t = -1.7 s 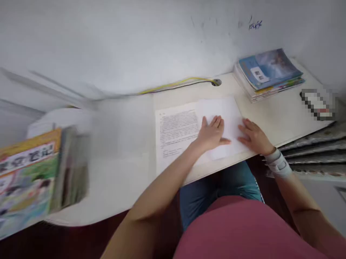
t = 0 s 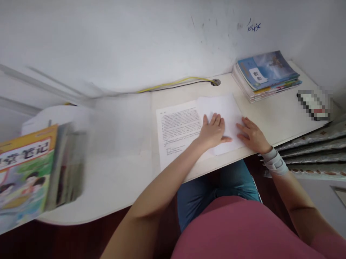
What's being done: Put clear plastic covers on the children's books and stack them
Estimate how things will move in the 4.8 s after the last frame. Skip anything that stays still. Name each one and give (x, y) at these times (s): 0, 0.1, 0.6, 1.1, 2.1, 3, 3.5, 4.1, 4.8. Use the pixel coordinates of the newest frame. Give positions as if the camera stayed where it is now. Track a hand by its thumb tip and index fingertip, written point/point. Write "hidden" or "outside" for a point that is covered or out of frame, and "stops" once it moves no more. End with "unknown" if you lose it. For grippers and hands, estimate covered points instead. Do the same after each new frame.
green biology textbook with monkeys: (199, 133) (200, 133) (203, 132) (206, 132) (217, 128) (229, 125) (223, 131) (220, 130) (219, 131)
clear plastic book cover: (195, 134) (196, 134) (201, 132) (204, 131) (204, 131) (204, 131) (204, 131) (199, 132) (199, 132)
left hand: (232, 136)/(224, 118) (234, 136)/(226, 119) (236, 136)/(229, 113) (153, 135)/(150, 129) (227, 106)/(221, 122) (205, 144)/(202, 131) (199, 145)/(196, 130) (181, 149)/(175, 136) (189, 153)/(175, 136)
right hand: (239, 135)/(235, 126) (238, 135)/(235, 127) (239, 136)/(235, 128) (201, 161)/(200, 149) (251, 109)/(241, 102) (244, 118)/(241, 118) (198, 144)/(192, 120) (191, 148)/(186, 135) (184, 141)/(174, 132)

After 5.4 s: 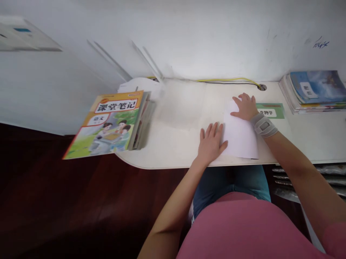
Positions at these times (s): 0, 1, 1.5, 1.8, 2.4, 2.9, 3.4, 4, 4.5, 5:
green biology textbook with monkeys: (261, 130) (260, 133) (259, 133) (258, 133) (257, 132) (257, 133) (256, 133) (256, 134) (257, 133) (253, 133)
clear plastic book cover: (237, 128) (236, 130) (239, 131) (239, 132) (240, 134) (241, 135) (243, 134) stops
left hand: (225, 142)/(221, 125) (226, 141)/(223, 127) (227, 120)/(220, 109) (221, 116)/(220, 111) (215, 109)/(218, 109) (216, 113)/(219, 109) (231, 119)/(230, 111) (251, 164)/(254, 144) (265, 153)/(255, 131) (254, 148)/(253, 135)
right hand: (230, 114)/(233, 99) (228, 116)/(232, 110) (228, 119)/(226, 111) (229, 119)/(225, 111) (226, 117)/(223, 109) (225, 116)/(222, 109) (248, 116)/(246, 103) (243, 125)/(240, 111) (249, 114)/(247, 102) (244, 121)/(243, 106)

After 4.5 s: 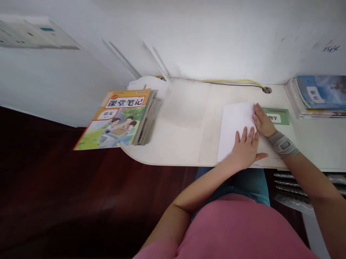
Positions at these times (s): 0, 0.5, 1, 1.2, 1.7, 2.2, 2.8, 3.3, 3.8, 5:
green biology textbook with monkeys: (258, 136) (255, 137) (254, 137) (254, 137) (254, 136) (253, 137) (252, 137) (252, 137) (263, 139) (247, 134)
clear plastic book cover: (248, 135) (246, 136) (246, 136) (246, 137) (247, 137) (247, 136) (246, 136) (242, 136) (268, 144) (247, 132)
left hand: (266, 157)/(257, 134) (255, 151)/(255, 139) (253, 154)/(252, 140) (260, 161)/(257, 144) (256, 160)/(255, 145) (259, 164)/(253, 143) (242, 155)/(239, 137) (202, 132)/(202, 118) (276, 118)/(277, 101) (239, 140)/(232, 126)
right hand: (252, 117)/(250, 105) (246, 123)/(246, 109) (245, 127)/(243, 112) (244, 129)/(241, 119) (247, 123)/(247, 107) (242, 130)/(243, 112) (241, 131)/(241, 115) (238, 131)/(236, 115) unknown

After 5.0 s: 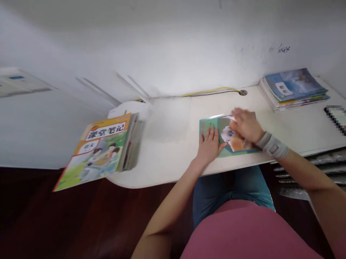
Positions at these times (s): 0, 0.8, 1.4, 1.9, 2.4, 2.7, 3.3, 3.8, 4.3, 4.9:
left hand: (225, 143)/(217, 131) (202, 124)/(199, 126) (203, 117)/(202, 117) (227, 124)/(219, 117) (216, 128)/(213, 119) (211, 126)/(205, 118) (226, 126)/(221, 118) (205, 127)/(196, 120) (207, 122)/(204, 112) (206, 118)/(204, 120)
right hand: (234, 126)/(232, 115) (254, 114)/(256, 118) (248, 109)/(248, 107) (248, 108)/(247, 106) (233, 123)/(233, 115) (237, 120)/(237, 112) (229, 124)/(225, 118) (237, 118)/(235, 116) (235, 117)/(233, 116) (239, 114)/(237, 116)

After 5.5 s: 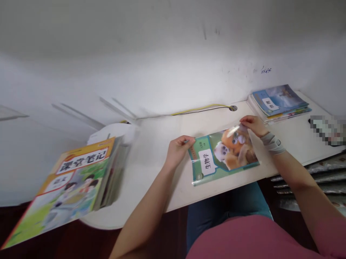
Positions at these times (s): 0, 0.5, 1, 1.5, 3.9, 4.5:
green biology textbook with monkeys: (224, 154) (223, 154) (226, 153) (229, 155) (282, 96) (272, 100)
clear plastic book cover: (224, 153) (223, 153) (226, 153) (229, 155) (282, 96) (272, 100)
left hand: (195, 140)/(194, 142) (194, 139)/(193, 141) (198, 142)/(198, 142) (205, 141)/(200, 144) (268, 106)/(268, 102) (251, 119)/(253, 115)
right hand: (241, 123)/(240, 123) (242, 124)/(246, 128) (240, 127)/(245, 129) (241, 127)/(242, 125) unknown

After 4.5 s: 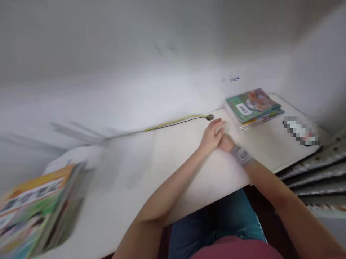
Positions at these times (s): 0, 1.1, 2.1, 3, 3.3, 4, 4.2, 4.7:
clear plastic book cover: hidden (175, 172) (199, 180) (205, 172) stops
yellow Chinese class-notes workbook: (27, 214) (27, 214) (27, 214) (20, 229) outside (163, 170) (165, 172) (168, 173)
left hand: (222, 129)/(223, 124) (120, 172)/(121, 182) (139, 204)/(138, 189) (61, 220)/(31, 222) outside (132, 181)/(139, 164) (138, 185)/(144, 171) (134, 190)/(133, 183)
right hand: (210, 141)/(210, 140) (214, 142)/(215, 141) (234, 176)/(221, 171) (230, 162)/(227, 155) (229, 160)/(226, 154) (218, 177)/(215, 165) stops

